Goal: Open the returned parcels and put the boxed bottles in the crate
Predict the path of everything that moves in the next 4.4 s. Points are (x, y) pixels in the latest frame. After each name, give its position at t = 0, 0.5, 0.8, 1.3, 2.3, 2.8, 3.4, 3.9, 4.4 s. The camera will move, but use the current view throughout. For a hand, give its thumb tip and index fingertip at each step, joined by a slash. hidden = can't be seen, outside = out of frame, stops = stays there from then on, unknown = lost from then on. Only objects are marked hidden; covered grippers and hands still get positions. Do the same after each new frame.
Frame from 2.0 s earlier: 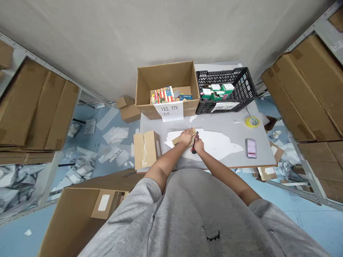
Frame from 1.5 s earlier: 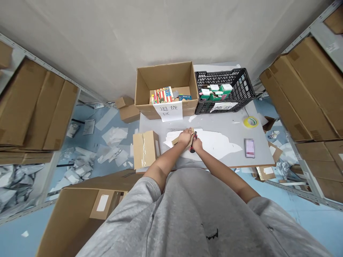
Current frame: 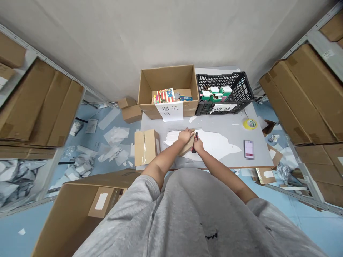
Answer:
small brown cardboard parcel: (187, 144) (189, 139) (188, 138) (186, 135) (184, 134) (184, 134) (184, 134) (187, 135) (186, 136)
red and black utility knife: (195, 143) (203, 136) (202, 134) (201, 131) (200, 142) (201, 142) (203, 142) (208, 140) (205, 140)
left hand: (193, 133)/(190, 132) (194, 134)/(195, 129) (194, 145)/(192, 131) (191, 142)/(193, 132) (197, 140)/(194, 134) (197, 141)/(195, 135) (194, 136)/(195, 136) (191, 135)/(188, 132) (179, 136)/(175, 129)
right hand: (195, 138)/(193, 141) (198, 132)/(201, 134) (195, 133)/(200, 133) (193, 131)/(198, 131) (199, 139)/(200, 135) (200, 139)/(200, 134) (201, 139)/(200, 135) (208, 141)/(209, 135) (206, 145)/(207, 138)

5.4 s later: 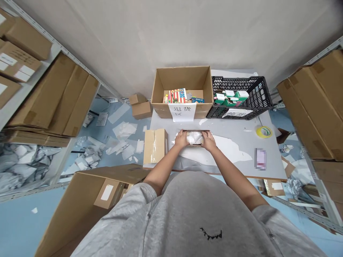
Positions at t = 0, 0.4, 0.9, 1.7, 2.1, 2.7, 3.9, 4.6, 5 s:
left hand: (189, 144)/(188, 132) (188, 144)/(187, 132) (187, 131)/(187, 128) (190, 130)/(192, 128) (188, 130)/(189, 132) (189, 133)/(190, 132) (190, 133)/(190, 131) (187, 143)/(192, 137) (192, 148)/(189, 135)
right hand: (201, 145)/(202, 131) (201, 145)/(201, 131) (202, 142)/(202, 131) (202, 141)/(202, 128) (202, 140)/(201, 128) (204, 141)/(207, 129) (200, 148)/(207, 136) (206, 148)/(201, 138) (201, 150)/(205, 136)

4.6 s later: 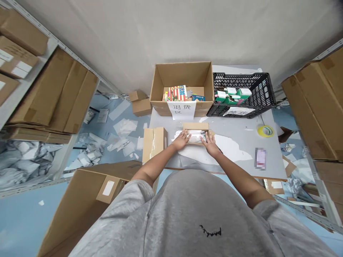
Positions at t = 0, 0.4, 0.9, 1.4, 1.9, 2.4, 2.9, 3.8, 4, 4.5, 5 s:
white plastic packing wrap: (196, 136) (196, 136) (196, 136) (196, 136) (196, 136) (196, 136) (195, 134) (189, 132) stops
left hand: (186, 142)/(191, 136) (191, 148)/(188, 134) (189, 147)/(189, 129) (188, 139)/(185, 128) (178, 136)/(176, 130) (182, 137)/(182, 131) (198, 145)/(201, 143) (192, 136)/(192, 136) (195, 138)/(195, 135) (192, 138)/(195, 137) (190, 141)/(194, 136)
right hand: (206, 148)/(200, 137) (200, 149)/(204, 135) (205, 148)/(203, 129) (206, 143)/(203, 129) (204, 145)/(199, 135) (200, 147)/(199, 133) (200, 147)/(202, 131) stops

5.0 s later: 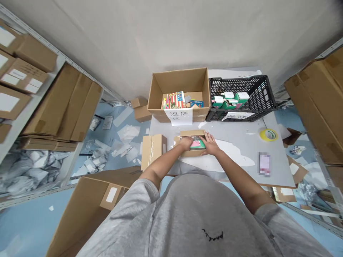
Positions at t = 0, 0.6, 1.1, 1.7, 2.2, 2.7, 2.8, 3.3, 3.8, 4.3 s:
green and pink product box: (197, 143) (197, 144) (202, 148) (199, 143) (190, 136) (192, 144) (192, 146) (200, 148) (204, 144) (204, 145)
left hand: (189, 147)/(193, 142) (188, 150)/(191, 143) (189, 151)/(192, 147) (195, 152)/(193, 136) (192, 136)/(185, 127) (183, 129)/(189, 125) (187, 134)/(192, 128) (192, 129)/(195, 129) unknown
right hand: (201, 155)/(199, 137) (199, 152)/(200, 140) (205, 154)/(205, 145) (200, 150)/(201, 139) (186, 150)/(196, 129) (191, 150)/(196, 131) (193, 152)/(196, 131) (202, 156)/(201, 133) (205, 144)/(200, 135) (206, 144)/(203, 133)

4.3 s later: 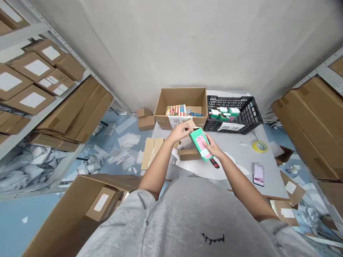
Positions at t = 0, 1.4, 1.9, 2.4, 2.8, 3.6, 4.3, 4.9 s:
green and pink product box: (202, 144) (199, 144) (201, 142) (204, 136) (208, 137) (206, 138) (198, 138) (195, 138)
pale green bottle: hidden (186, 127) (173, 115) (191, 134) (196, 137) (193, 138) (184, 136) (183, 136)
left hand: (193, 130)/(193, 132) (182, 118)/(184, 120) (170, 110)/(174, 109) (194, 130)/(192, 127) (194, 132)/(194, 129) (198, 140)/(193, 134) (183, 136)/(184, 133) (183, 137)/(184, 133)
right hand: (203, 142)/(201, 135) (200, 143)/(198, 133) (202, 141)/(203, 132) (205, 133)/(206, 128) (210, 134)/(208, 130) (208, 135)/(208, 131) (199, 136)/(201, 133) (196, 136)/(199, 133)

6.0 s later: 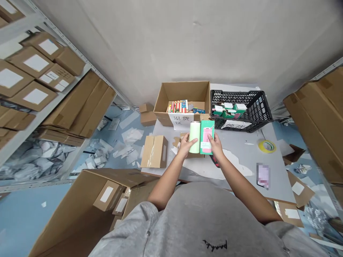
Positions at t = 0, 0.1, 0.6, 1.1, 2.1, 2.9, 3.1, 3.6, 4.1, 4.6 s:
green and pink product box: (207, 137) (208, 136) (209, 136) (207, 137) (203, 144) stops
pale green bottle: (195, 137) (195, 137) (195, 136) (194, 137) (188, 117) (190, 116) (190, 118) (192, 121) (196, 124) (198, 127)
left hand: (197, 140)/(194, 133) (196, 139)/(194, 133) (196, 134)/(194, 132) (193, 132)/(193, 131) (187, 107)/(181, 106) (195, 108)/(184, 105) (194, 109)/(183, 105) (197, 117)/(184, 107) (200, 126)/(195, 111) (199, 123)/(200, 118)
right hand: (209, 135)/(208, 131) (210, 135)/(209, 130) (212, 133)/(211, 129) (209, 135)/(208, 129) (204, 144)/(206, 132) (201, 146)/(205, 131) stops

